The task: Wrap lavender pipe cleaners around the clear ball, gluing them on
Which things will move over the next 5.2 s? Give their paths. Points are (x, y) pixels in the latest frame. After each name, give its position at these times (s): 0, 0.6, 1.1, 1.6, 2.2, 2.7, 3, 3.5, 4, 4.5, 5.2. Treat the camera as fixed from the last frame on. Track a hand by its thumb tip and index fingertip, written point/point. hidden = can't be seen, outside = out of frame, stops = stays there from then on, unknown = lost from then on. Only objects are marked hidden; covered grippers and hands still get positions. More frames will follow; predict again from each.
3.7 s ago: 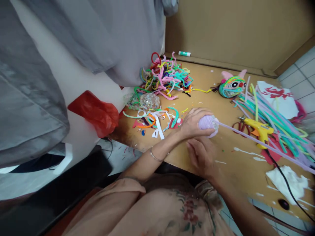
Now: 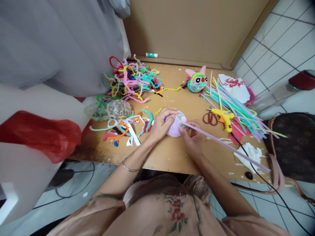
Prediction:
ball wrapped in lavender pipe cleaners: (176, 124) (175, 124) (178, 125) (179, 126) (181, 129) (183, 124) (184, 121) (181, 120) stops
long lavender pipe cleaner: (226, 146) (218, 146) (221, 143) (237, 134) (219, 163) (218, 133) (213, 144) (216, 147) (213, 148) stops
left hand: (174, 116)/(179, 115) (177, 121)/(179, 115) (184, 137)/(181, 115) (183, 137)/(181, 112) (186, 145)/(184, 116) unknown
right hand: (180, 128)/(184, 129) (180, 127)/(185, 127) (180, 133)/(189, 124) (184, 141)/(192, 134) (182, 142)/(187, 143) (192, 127)/(200, 121) (190, 126)/(192, 125) (192, 122)/(192, 122) (191, 125)/(190, 124) (188, 123)/(188, 124) (188, 123)/(188, 125)

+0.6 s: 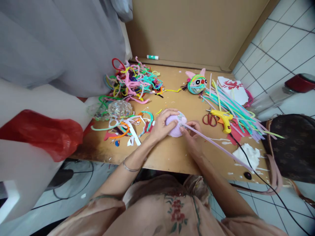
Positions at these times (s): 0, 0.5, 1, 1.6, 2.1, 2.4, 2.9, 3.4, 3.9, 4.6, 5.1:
ball wrapped in lavender pipe cleaners: (176, 124) (178, 125) (179, 126) (181, 129) (183, 124) (184, 122) (181, 120) stops
long lavender pipe cleaner: (218, 146) (221, 143) (236, 134) (219, 162) (217, 133) (213, 143) (216, 146) (213, 148) (215, 146) (213, 145) (216, 145)
left hand: (177, 121)/(180, 116) (185, 137)/(182, 116) (184, 137)/(182, 113) (187, 145)/(184, 116) unknown
right hand: (181, 128)/(186, 127) (181, 133)/(189, 125) (184, 141)/(192, 135) (183, 142)/(188, 143) (192, 127)/(200, 121) (191, 127)/(192, 125) (192, 122)/(192, 123) (191, 125)/(190, 124) (189, 123)/(189, 125) (188, 124)/(188, 125) (189, 124)/(190, 127)

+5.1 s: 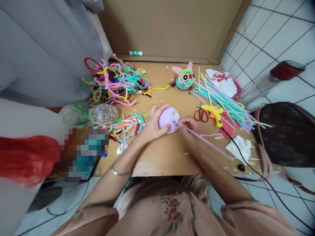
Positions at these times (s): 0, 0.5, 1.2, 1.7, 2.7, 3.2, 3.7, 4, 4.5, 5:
long lavender pipe cleaner: (208, 143) (206, 142) (203, 144) (198, 149) (196, 137) (195, 134) (197, 121) (188, 110) (198, 115) (208, 121)
yellow hot glue gun: (215, 112) (215, 112) (215, 112) (215, 112) (217, 111) (226, 96) (194, 106) (190, 105) stops
left hand: (172, 126)/(169, 106) (170, 126)/(170, 110) (167, 120)/(168, 115) (167, 121)/(171, 111) (161, 118)/(167, 109) stops
right hand: (179, 124)/(180, 127) (179, 125)/(179, 128) (176, 126)/(177, 129) (173, 130)/(173, 131) (213, 115)/(221, 114) (216, 102)/(225, 101) (190, 112)/(197, 109) (186, 113)/(193, 110) stops

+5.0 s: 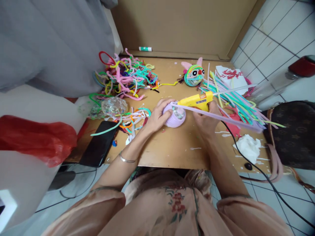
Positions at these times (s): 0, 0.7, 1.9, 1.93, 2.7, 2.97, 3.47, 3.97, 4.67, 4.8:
long lavender pipe cleaner: (217, 117) (222, 103) (221, 110) (222, 110) (223, 107) (223, 108) (223, 107) (226, 120) (227, 124) (225, 126)
yellow hot glue gun: (198, 102) (199, 100) (200, 100) (200, 100) (200, 100) (200, 100) (199, 100) (215, 109) stops
right hand: (195, 108)/(201, 106) (197, 109)/(202, 106) (197, 109)/(202, 107) (198, 109)/(202, 107) (198, 109)/(202, 109) (198, 109)/(202, 109) (197, 109)/(201, 108) (212, 111)/(221, 110) (181, 109)/(180, 111) (181, 111)/(180, 113)

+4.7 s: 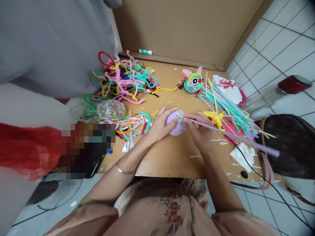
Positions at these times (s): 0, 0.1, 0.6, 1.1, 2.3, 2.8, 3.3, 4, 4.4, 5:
long lavender pipe cleaner: (230, 136) (227, 138) (227, 142) (226, 142) (224, 143) (223, 143) (222, 143) (214, 152) (208, 158) (204, 156)
left hand: (177, 120)/(179, 111) (177, 120)/(179, 111) (176, 120)/(179, 112) (177, 121)/(178, 113) (178, 121)/(177, 117) (178, 122)/(178, 117) (178, 122)/(177, 118) (179, 125)/(179, 120) stops
right hand: (184, 118)/(182, 119) (184, 119)/(183, 121) (184, 121)/(183, 124) (184, 122)/(183, 126) (182, 123)/(181, 127) (182, 123)/(181, 127) (182, 123)/(181, 127) (182, 126)/(180, 126) (182, 129)/(182, 128) (181, 153)/(181, 156)

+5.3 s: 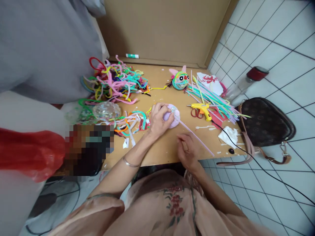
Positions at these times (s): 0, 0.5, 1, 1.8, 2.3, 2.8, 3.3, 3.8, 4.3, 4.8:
long lavender pipe cleaner: (196, 137) (186, 128) (184, 127) (183, 128) (184, 127) (185, 129) (184, 129) (190, 134) (189, 136) (187, 137)
left hand: (173, 114)/(171, 113) (172, 113)/(169, 112) (171, 112)/(168, 109) (170, 111)/(168, 109) (169, 111)/(166, 108) stops
right hand: (180, 139)/(176, 137) (178, 106)/(171, 105) (176, 107)/(167, 107) (174, 108)/(167, 108) (175, 106)/(169, 107) (175, 103)/(170, 105) (176, 102)/(168, 107) (180, 102)/(168, 106) (176, 103)/(166, 107) (174, 105)/(165, 109)

